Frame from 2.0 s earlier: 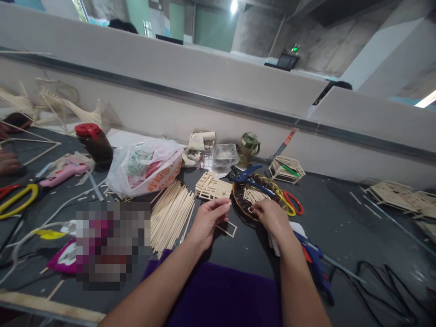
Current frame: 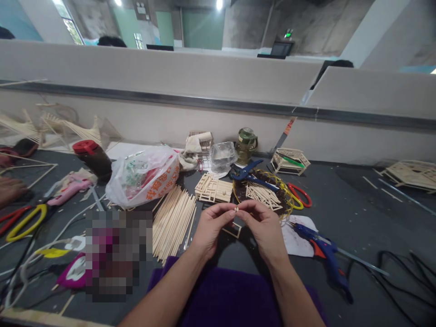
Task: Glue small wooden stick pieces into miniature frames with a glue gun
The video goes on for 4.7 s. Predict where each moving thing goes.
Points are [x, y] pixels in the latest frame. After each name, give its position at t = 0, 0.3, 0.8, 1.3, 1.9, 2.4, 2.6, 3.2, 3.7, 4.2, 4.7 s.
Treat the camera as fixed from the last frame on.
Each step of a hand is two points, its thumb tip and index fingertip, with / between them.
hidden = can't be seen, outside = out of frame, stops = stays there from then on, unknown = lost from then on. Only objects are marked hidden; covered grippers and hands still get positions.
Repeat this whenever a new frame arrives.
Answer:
right hand: [238, 211]/[239, 208] [238, 212]/[239, 210] [237, 212]/[238, 209] [238, 211]/[237, 208] [236, 211]/[236, 209] [239, 209]/[238, 207] [252, 205]/[250, 205] [239, 211]/[238, 214] [239, 211]/[238, 216] [244, 210]/[241, 213] [337, 239]/[342, 244]

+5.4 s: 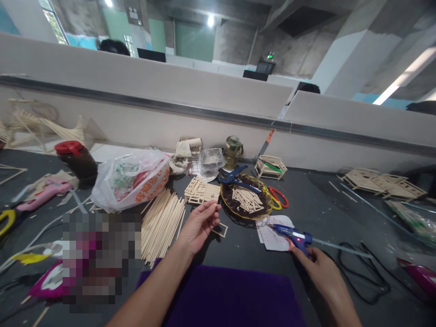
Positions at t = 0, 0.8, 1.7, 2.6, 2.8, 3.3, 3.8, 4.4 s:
blue hot glue gun: [298, 239] [266, 225] [263, 226] stops
left hand: [216, 208]/[215, 203] [221, 212]/[221, 207] [224, 214]/[224, 209] [223, 212]/[223, 209] stops
right hand: [295, 246]/[302, 259] [258, 237]/[257, 232] [257, 240]/[259, 227] stops

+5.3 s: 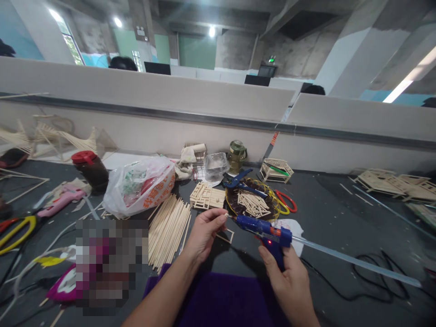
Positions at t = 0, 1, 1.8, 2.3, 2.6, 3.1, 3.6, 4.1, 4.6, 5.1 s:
blue hot glue gun: [271, 234] [271, 235] [275, 234] [319, 243] [310, 250] stops
small wooden stick assembly: [228, 215] [227, 215] [228, 215] [229, 216] [230, 217] [232, 219] [232, 221] [232, 219] [230, 219] [234, 221]
left hand: [227, 217]/[226, 213] [227, 217]/[226, 213] [228, 217]/[227, 213] [231, 218]/[230, 215] [232, 219]/[230, 216] [233, 220]/[231, 217] [233, 221]/[232, 220] [233, 221]/[231, 218] [230, 220]/[231, 217] [234, 222]/[235, 219]
right hand: [263, 248]/[265, 232] [264, 251]/[266, 233] [266, 248]/[266, 238] [312, 252]/[311, 262] [309, 255]/[314, 266] [258, 205]/[252, 206] [249, 200]/[245, 201] [240, 198]/[239, 200] [242, 212]/[242, 213] [242, 223]/[240, 222]

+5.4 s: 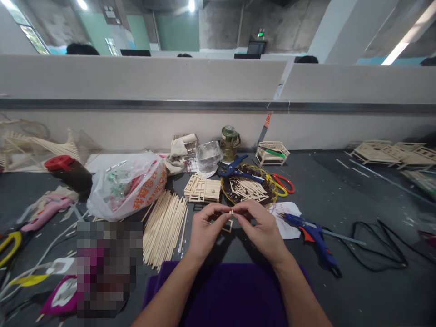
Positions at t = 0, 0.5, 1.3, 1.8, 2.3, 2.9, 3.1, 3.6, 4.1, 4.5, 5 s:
small wooden stick assembly: [230, 212] [231, 212] [227, 208] [221, 206] [220, 206] [220, 205] [222, 207] stops
short wooden stick piece: [233, 213] [233, 212] [239, 203] [253, 190] hidden hidden hidden hidden hidden hidden hidden
left hand: [230, 214]/[231, 211] [230, 215]/[231, 213] [227, 212]/[226, 205] [222, 209]/[221, 203] [219, 207]/[219, 202] [220, 207]/[220, 203] [222, 209]/[221, 204] stops
right hand: [236, 215]/[233, 212] [237, 214]/[233, 211] [245, 208]/[239, 207] [255, 192]/[252, 192] [237, 195]/[237, 197] [228, 205]/[227, 207] [228, 206]/[226, 208] [228, 207]/[225, 209] [228, 207]/[225, 209] [230, 205]/[227, 206] [231, 203]/[229, 206]

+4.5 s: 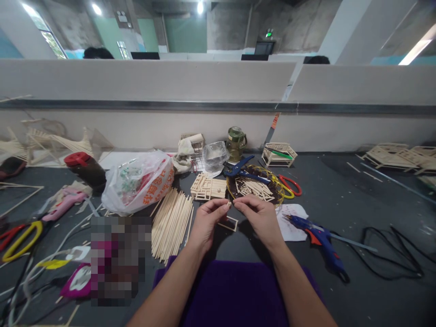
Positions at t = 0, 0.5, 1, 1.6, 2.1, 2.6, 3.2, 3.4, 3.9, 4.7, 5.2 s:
blue hot glue gun: [320, 235] [320, 235] [320, 235] [320, 235] [321, 239] [328, 230] [290, 232] [279, 230] [274, 230] stops
right hand: [237, 203]/[234, 204] [238, 202]/[235, 204] [235, 208]/[233, 195] [308, 191]/[307, 202] [328, 242]/[330, 253] [321, 237]/[325, 233] [285, 244]/[284, 238] [273, 243]/[272, 237] [272, 243]/[269, 241] [270, 243]/[272, 244] [271, 243]/[274, 245]

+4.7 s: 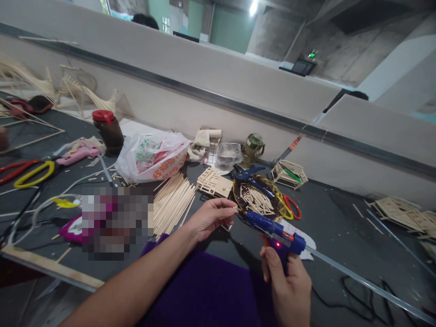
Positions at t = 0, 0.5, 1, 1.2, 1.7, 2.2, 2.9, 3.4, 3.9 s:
blue hot glue gun: [279, 237] [280, 238] [281, 240] [279, 240] [279, 240] [283, 242] [309, 252] [312, 256] [312, 256]
right hand: [266, 250]/[265, 252] [266, 251]/[267, 254] [268, 253]/[267, 252] [266, 253]/[266, 253] [266, 252]/[265, 250] [272, 256]/[272, 250] [306, 254]/[310, 269] [242, 196]/[239, 198] [245, 197]/[242, 200]

